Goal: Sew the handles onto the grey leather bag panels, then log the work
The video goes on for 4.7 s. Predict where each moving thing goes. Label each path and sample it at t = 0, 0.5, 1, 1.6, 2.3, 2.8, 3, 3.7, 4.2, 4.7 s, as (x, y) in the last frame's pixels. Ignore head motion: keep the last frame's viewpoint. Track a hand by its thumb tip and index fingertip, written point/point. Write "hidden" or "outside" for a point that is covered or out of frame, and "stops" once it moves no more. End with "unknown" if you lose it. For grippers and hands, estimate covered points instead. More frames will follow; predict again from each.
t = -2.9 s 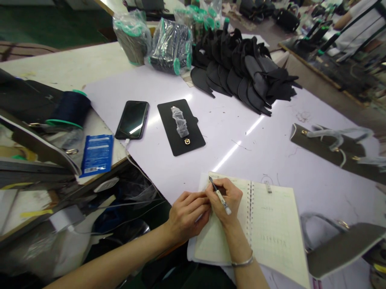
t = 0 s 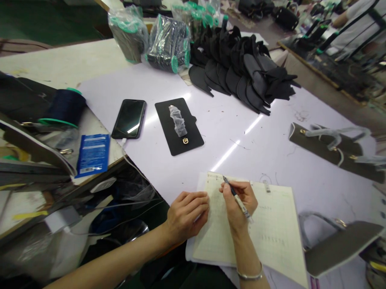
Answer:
black and white pen: (237, 198) (222, 205) (222, 204) (222, 204) (222, 204) (221, 203) (221, 203) (222, 204) stops
right hand: (226, 186)/(232, 185) (214, 195)/(216, 193) (214, 195)/(216, 191) (214, 195)/(216, 194) (214, 194)/(216, 193) (214, 194)/(215, 193) (214, 193)/(215, 194) (214, 193)/(216, 195) stops

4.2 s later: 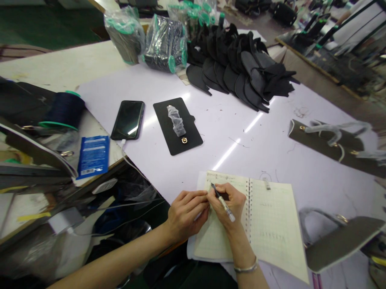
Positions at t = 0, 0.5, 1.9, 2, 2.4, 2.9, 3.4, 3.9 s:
black and white pen: (223, 202) (224, 203) (278, 212) (277, 207) (274, 207) (271, 209) (268, 207) (269, 206)
spiral notebook: (249, 222) (249, 222) (249, 222) (249, 222) (248, 222) (243, 217) (239, 215) (239, 213)
left hand: (205, 208)/(211, 205) (205, 208)/(212, 205) (289, 212)/(282, 227) unknown
right hand: (214, 192)/(216, 193) (215, 191)/(217, 194) (283, 198)/(270, 172) (282, 199)/(270, 172) (284, 200)/(270, 176) (284, 201)/(272, 184) (285, 202)/(274, 184) (274, 234)/(285, 209)

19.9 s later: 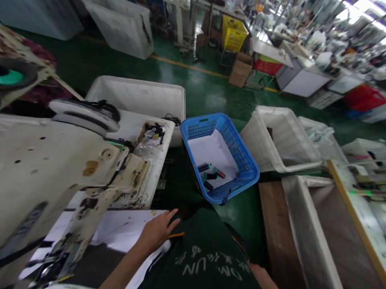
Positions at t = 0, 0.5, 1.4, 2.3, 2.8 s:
pink thread snips: hidden hidden (247, 183) (212, 182) (255, 190)
left hand: (177, 221)/(177, 211) (197, 212)/(195, 204) (247, 176)/(249, 181) (218, 183)/(215, 183) (253, 193)/(258, 191)

